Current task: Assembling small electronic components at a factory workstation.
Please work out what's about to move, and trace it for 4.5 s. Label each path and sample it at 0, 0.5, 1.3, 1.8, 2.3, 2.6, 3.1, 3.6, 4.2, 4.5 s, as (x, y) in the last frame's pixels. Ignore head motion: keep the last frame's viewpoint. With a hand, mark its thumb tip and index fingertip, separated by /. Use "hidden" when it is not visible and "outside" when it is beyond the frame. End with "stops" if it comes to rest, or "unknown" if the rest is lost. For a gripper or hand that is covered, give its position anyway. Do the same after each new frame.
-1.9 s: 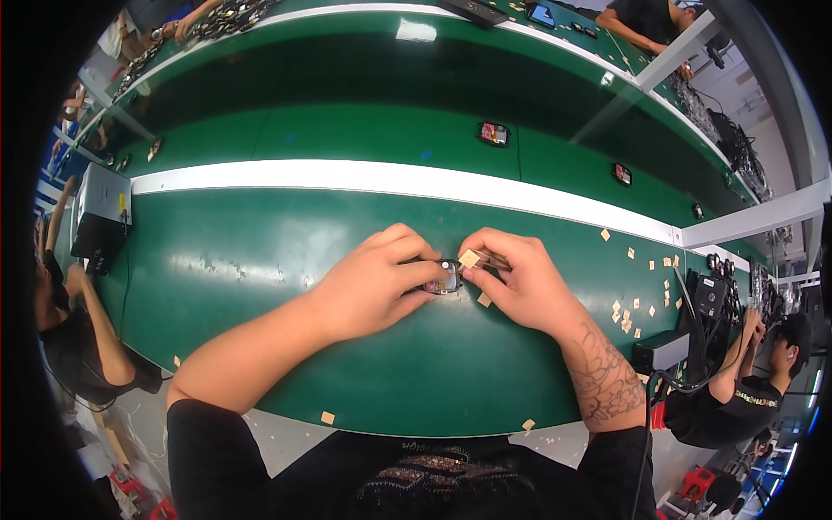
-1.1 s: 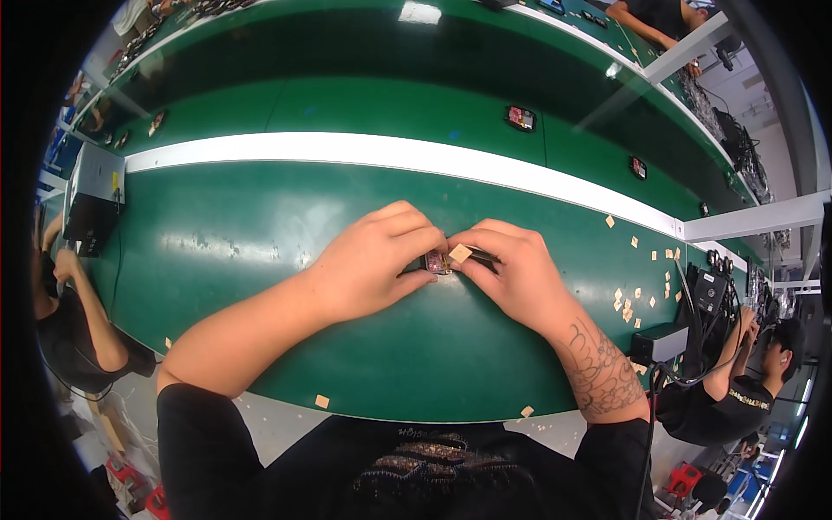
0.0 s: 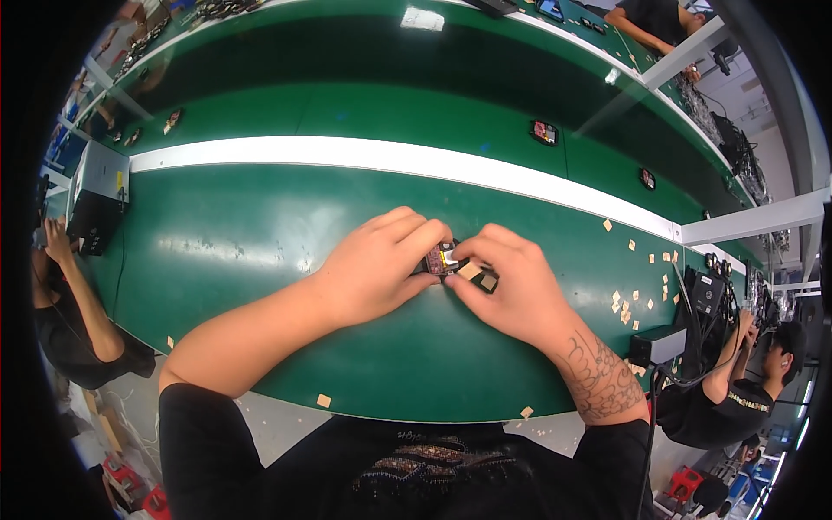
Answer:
black watch case with circuit board: (441, 259) (466, 252) (500, 235) (414, 105) stops
black watch case with circuit board: (172, 121) (172, 121) (172, 121) (172, 121) (329, 169) (499, 239) (469, 250) (456, 246) stops
metal tweezers: (484, 274) (513, 252) (504, 227) hidden hidden hidden (479, 249) (469, 249) (495, 240) (494, 243)
tan square backing paper: (469, 270) (509, 234) (504, 213) (501, 203) (463, 272) stops
tan square backing paper: hidden hidden hidden hidden hidden hidden (454, 245) (458, 252) (475, 233) (472, 235)
left hand: (428, 278)/(442, 243) (435, 278)/(451, 248) (438, 215)/(440, 200) (315, 101)/(310, 76) (234, 100)/(236, 74) (421, 226)/(453, 202) (433, 266)/(463, 212) (438, 269)/(465, 222) (436, 268)/(454, 234) (435, 271)/(447, 251)
right hand: (457, 276)/(458, 256) (463, 261)/(464, 255) (468, 222)/(467, 214) (500, 212)/(495, 217) (503, 209)/(494, 207) (510, 205)/(495, 188) (478, 256)/(473, 246) (485, 261)/(482, 252) (472, 245)/(472, 221) (469, 252)/(470, 234)

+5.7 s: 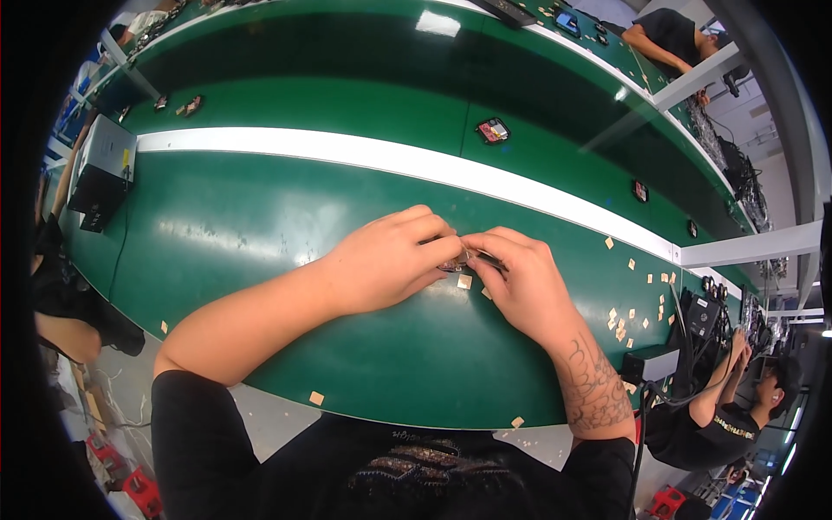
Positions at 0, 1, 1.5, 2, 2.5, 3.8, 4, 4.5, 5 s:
metal tweezers: (490, 260) (486, 257) (482, 256) (482, 252) (476, 250) (478, 248) (483, 250) (492, 254) (486, 259)

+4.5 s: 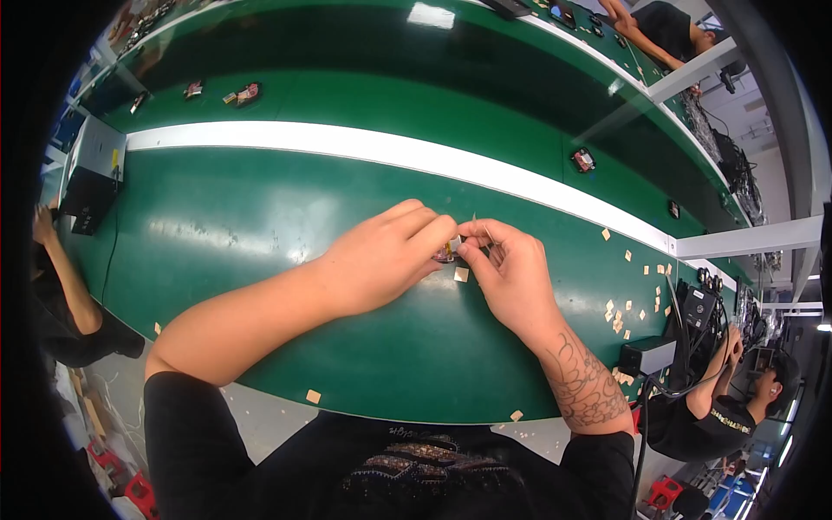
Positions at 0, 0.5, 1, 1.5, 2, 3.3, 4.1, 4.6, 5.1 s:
black watch case with circuit board: (447, 251) (446, 254) (446, 258) (452, 260) (461, 261) (475, 272) (459, 114) (491, 118) (491, 118)
black watch case with circuit board: (247, 92) (247, 92) (247, 92) (247, 92) (247, 92) (247, 92) (247, 92) (386, 93) (476, 271)
tan square backing paper: (473, 218) hidden hidden hidden (465, 254) (480, 248) (499, 245) stops
left hand: (431, 267)/(445, 237) (434, 269)/(445, 240) (441, 274)/(444, 241) (437, 275)/(440, 244) (438, 280)/(454, 244) (438, 280)/(470, 248) (437, 124)/(439, 112) (342, 112)/(350, 79) (442, 286)/(466, 229)
right hand: (461, 250)/(460, 234) (460, 252)/(458, 235) (463, 250)/(458, 235) (466, 254)/(463, 239) (471, 261)/(470, 244) (476, 262)/(467, 241) unknown

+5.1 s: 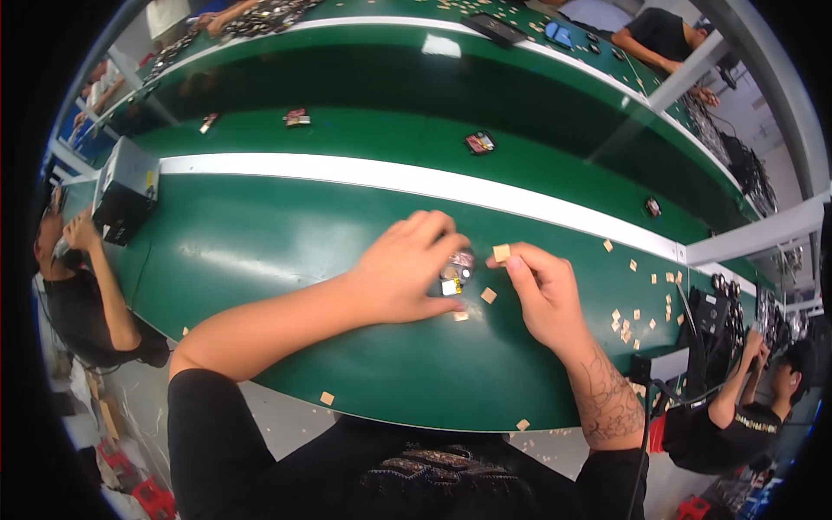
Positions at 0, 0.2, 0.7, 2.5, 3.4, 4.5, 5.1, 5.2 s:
black watch case with circuit board: (456, 269) (454, 265) (436, 267) (456, 277) (448, 285) hidden hidden hidden
metal tweezers: hidden hidden hidden (494, 292) (492, 298) (524, 267) (503, 257) (505, 257)
tan square backing paper: hidden hidden (460, 278) (479, 294) (476, 298) hidden hidden hidden
left hand: (450, 300)/(469, 247) (441, 302)/(471, 242) (444, 294)/(472, 243) (440, 303)/(454, 284) (446, 306)/(460, 275) unknown
right hand: (507, 256)/(496, 261) (506, 261)/(496, 255) (491, 290)/(483, 277) (477, 293)/(469, 274) (477, 291)/(468, 278) (493, 260)/(505, 231) (485, 262)/(488, 240) (485, 261)/(488, 239)

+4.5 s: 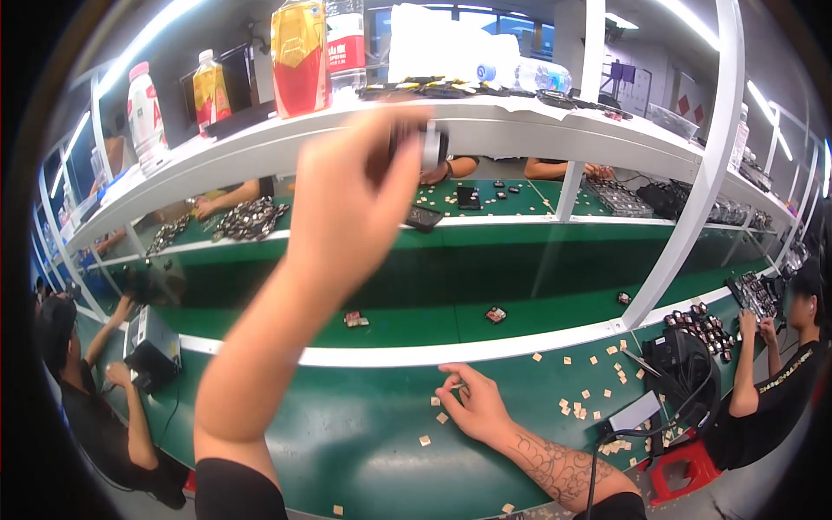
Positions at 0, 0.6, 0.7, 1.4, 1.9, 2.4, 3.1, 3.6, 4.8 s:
black watch case with circuit board: (355, 318) (355, 318) (355, 318) (355, 318) (394, 355) (399, 393) (396, 391) (406, 398) (406, 399)
metal tweezers: (463, 390) (449, 389) (450, 389) hidden hidden (436, 403) (436, 408) (449, 397) (443, 406)
left hand: (407, 150)/(421, 124) (443, 52)/(445, 51) unknown
right hand: (439, 392)/(441, 371) (437, 396)/(435, 381) (437, 395)/(435, 381) (434, 382)/(435, 384) (440, 399)/(444, 399) (445, 408)/(437, 399) (448, 411)/(444, 405) (434, 404)/(433, 393) (434, 410)/(425, 401)

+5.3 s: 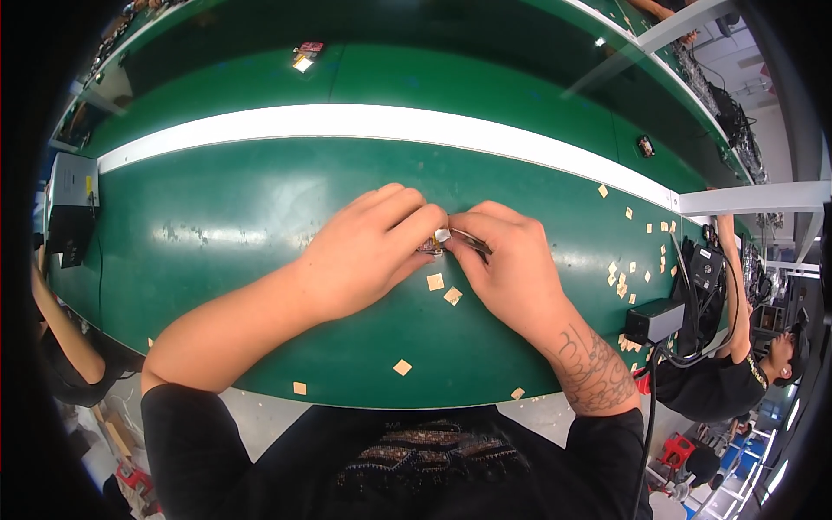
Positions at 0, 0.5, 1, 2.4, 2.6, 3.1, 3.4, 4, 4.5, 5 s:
black watch case with circuit board: (433, 242) (436, 233) (463, 217) (526, 90) stops
black watch case with circuit board: (308, 53) (308, 53) (308, 53) (369, 54) (401, 87) (425, 225) (447, 226) (444, 226) (440, 241) (436, 236)
metal tweezers: (472, 242) hidden hidden (520, 188) (515, 197) (499, 221) (489, 236) (500, 228) (495, 222) (504, 227)
tan square backing paper: hidden hidden (450, 190) (483, 164) (434, 184) stops
tan square backing paper: hidden hidden hidden hidden hidden (451, 228) (457, 233) (468, 226) (477, 220) (483, 226)
left hand: (424, 260)/(437, 225) (411, 246)/(421, 217) (419, 231)/(425, 188) (386, 60)/(393, 17) (415, 100)/(436, 47) (414, 257)/(436, 202) (428, 250)/(444, 206) (425, 251)/(430, 211) (421, 256)/(438, 227) (417, 261)/(436, 243)
right hand: (452, 240)/(445, 222) (439, 235)/(434, 223) (450, 213)/(454, 216) (506, 172)/(500, 171) (513, 174)/(506, 174) (487, 207)/(468, 188) (493, 240)/(480, 229) (485, 230)/(480, 219) (472, 243)/(471, 218) (476, 241)/(468, 223)

